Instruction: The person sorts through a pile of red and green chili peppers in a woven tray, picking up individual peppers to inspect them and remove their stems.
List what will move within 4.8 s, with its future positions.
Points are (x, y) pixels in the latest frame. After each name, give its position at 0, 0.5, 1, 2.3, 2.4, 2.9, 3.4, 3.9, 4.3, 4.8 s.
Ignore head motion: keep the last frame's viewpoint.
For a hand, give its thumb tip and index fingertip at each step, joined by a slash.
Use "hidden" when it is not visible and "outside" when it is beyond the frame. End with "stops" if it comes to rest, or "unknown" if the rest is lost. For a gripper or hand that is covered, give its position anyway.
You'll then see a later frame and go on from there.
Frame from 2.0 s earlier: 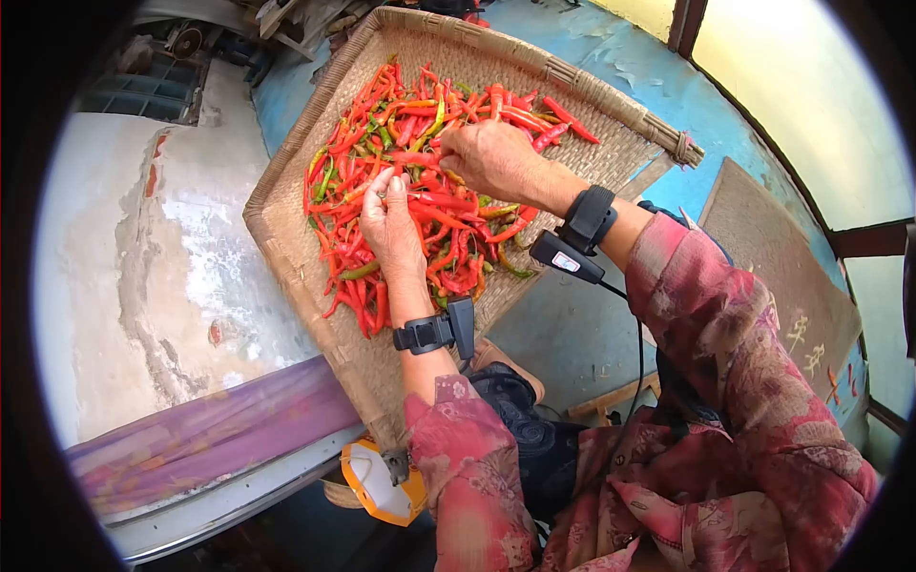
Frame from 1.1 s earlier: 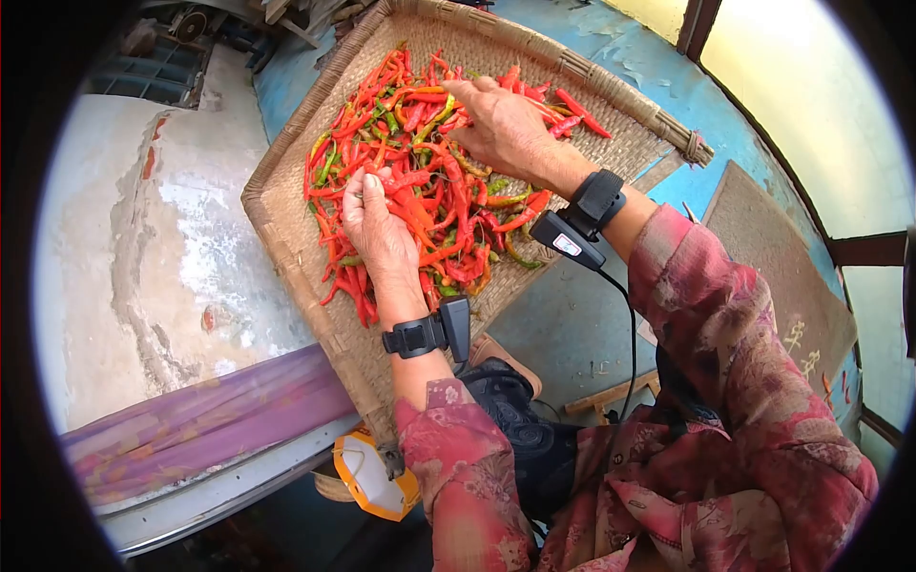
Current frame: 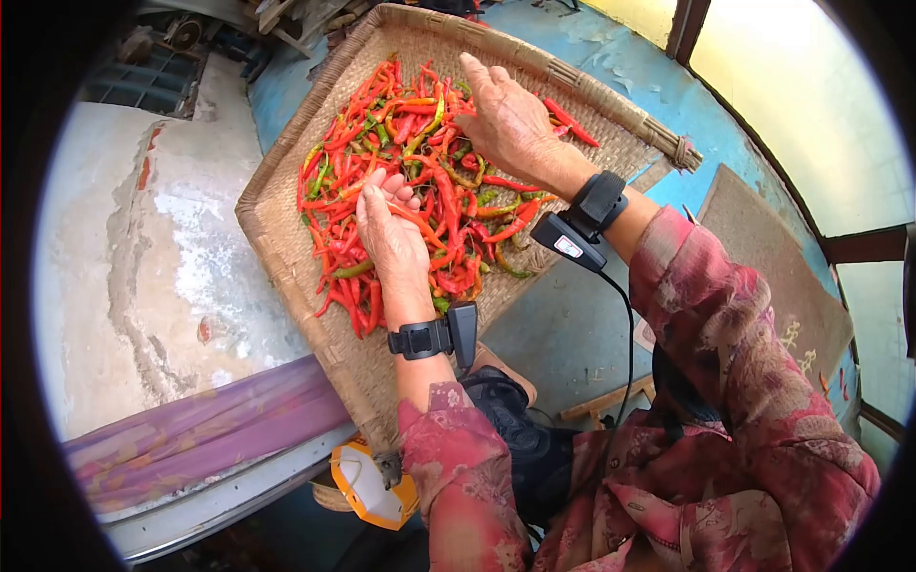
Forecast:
slender red chili pepper: hidden hidden hidden hidden hidden hidden hidden (461, 185) (426, 200) (408, 207)
left hand: (365, 182)/(380, 169) (413, 166)/(410, 163) (430, 171)/(418, 168) (441, 160)/(440, 162) (437, 161)/(446, 162) (431, 174)/(448, 177) (530, 212)/(519, 179) (436, 166)/(434, 172) (418, 174)/(420, 170) (378, 194)/(387, 185)
right hand: (465, 114)/(471, 67) (474, 143)/(479, 137) (464, 163)/(472, 153) (453, 192)/(460, 171) (454, 189)/(466, 172) (468, 135)/(490, 125) (502, 105)/(508, 81) (498, 145)/(489, 127) (437, 215)/(440, 192) (434, 220)/(429, 198)

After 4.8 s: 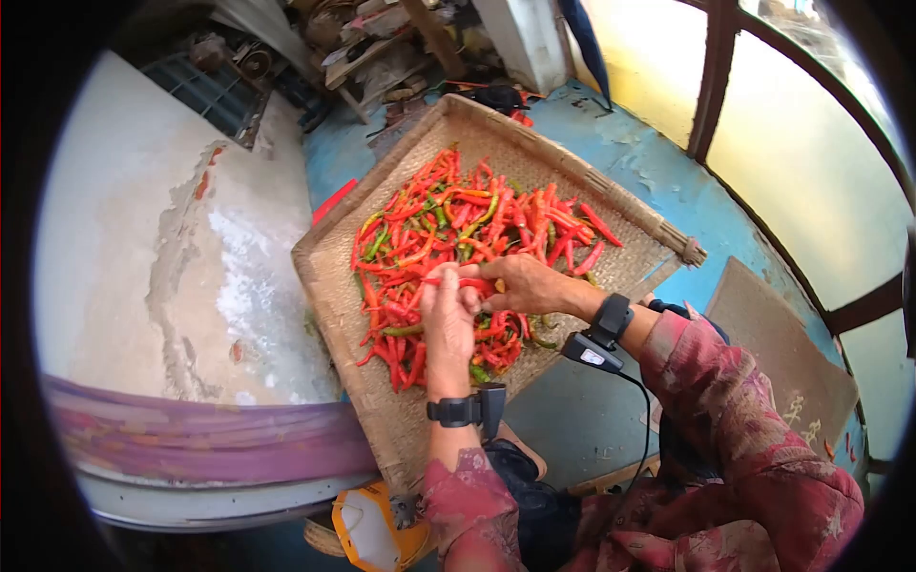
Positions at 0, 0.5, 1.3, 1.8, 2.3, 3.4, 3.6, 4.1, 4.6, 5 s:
orange-red chili pepper: hidden hidden hidden hidden (457, 288) (508, 248) (497, 252) (489, 253) hidden hidden
left hand: (447, 269)/(453, 263) (466, 298)/(461, 282) (480, 306)/(470, 304) (452, 317)/(438, 314) (470, 292)/(466, 291) (521, 276)/(507, 264) (503, 276)/(494, 268) (522, 278)/(516, 269) (433, 322)/(432, 312) (450, 281)/(450, 280)
right hand: (488, 297)/(485, 279) (509, 237)/(510, 219) (497, 262)/(511, 255) (492, 283)/(490, 271) (485, 311)/(485, 297) (505, 265)/(523, 264) (513, 253)/(521, 253) (503, 258)/(518, 257) (513, 234)/(519, 228) (481, 312)/(478, 290)

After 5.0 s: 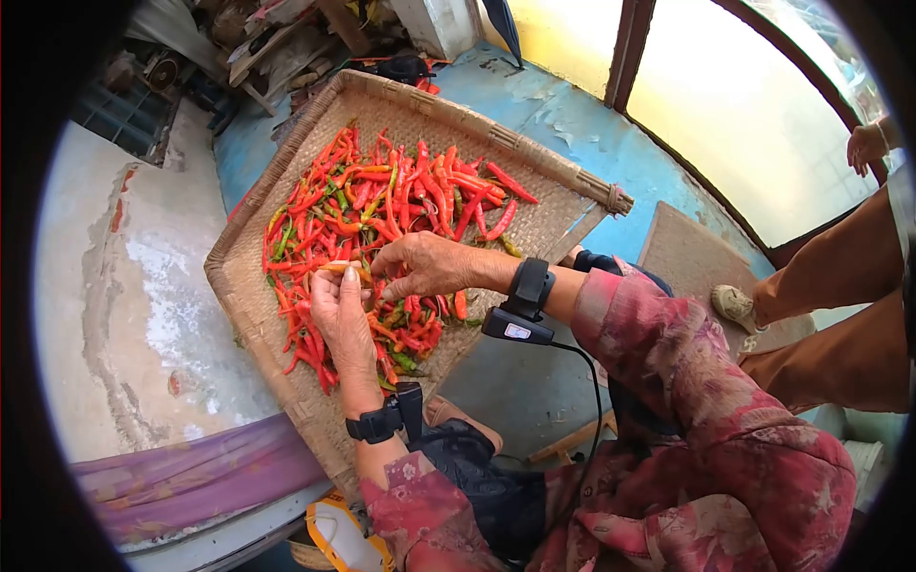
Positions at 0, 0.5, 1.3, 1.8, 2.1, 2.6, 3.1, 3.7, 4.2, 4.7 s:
orange-green chili pepper: (341, 266) (415, 178) (437, 160) stops
long red chili pepper: hidden hidden (375, 220) (379, 246) (386, 251) (415, 185) hidden hidden hidden hidden
thin red chili pepper: hidden hidden hidden hidden hidden hidden (407, 229) (415, 183) hidden hidden
left hand: (348, 269)/(349, 268) (376, 260)/(366, 253) (375, 243)/(364, 242) (386, 263)/(376, 252) (388, 263)/(381, 252) (468, 275)/(450, 248) (397, 247)/(388, 240) (472, 295)/(458, 282) (400, 253)/(388, 257) (309, 275)/(277, 276)
right hand: (387, 297)/(382, 273) (413, 195)/(424, 199) (423, 232)/(420, 228) (396, 233)/(416, 229) (387, 237)/(410, 231) (425, 176)/(433, 164) (419, 243)/(430, 240) (414, 182)/(416, 188) (399, 266)/(406, 260) (406, 210)/(404, 189)

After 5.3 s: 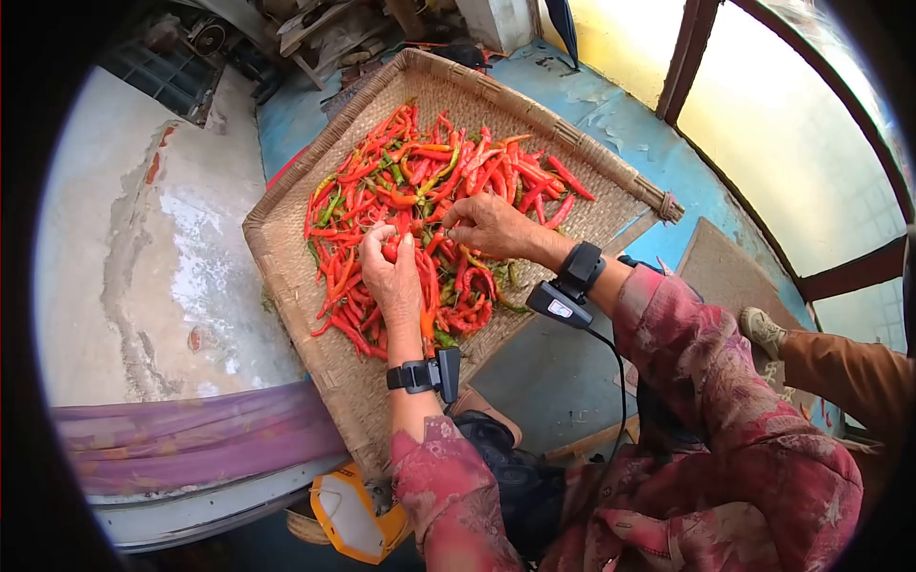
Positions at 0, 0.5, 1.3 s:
plump red chili pepper: (391, 250) (427, 269) (431, 277)
short red chili pepper: (404, 225) (423, 240) (425, 244)
right hand: (453, 233)/(448, 223) (431, 264)/(434, 239) (427, 259)/(440, 250)

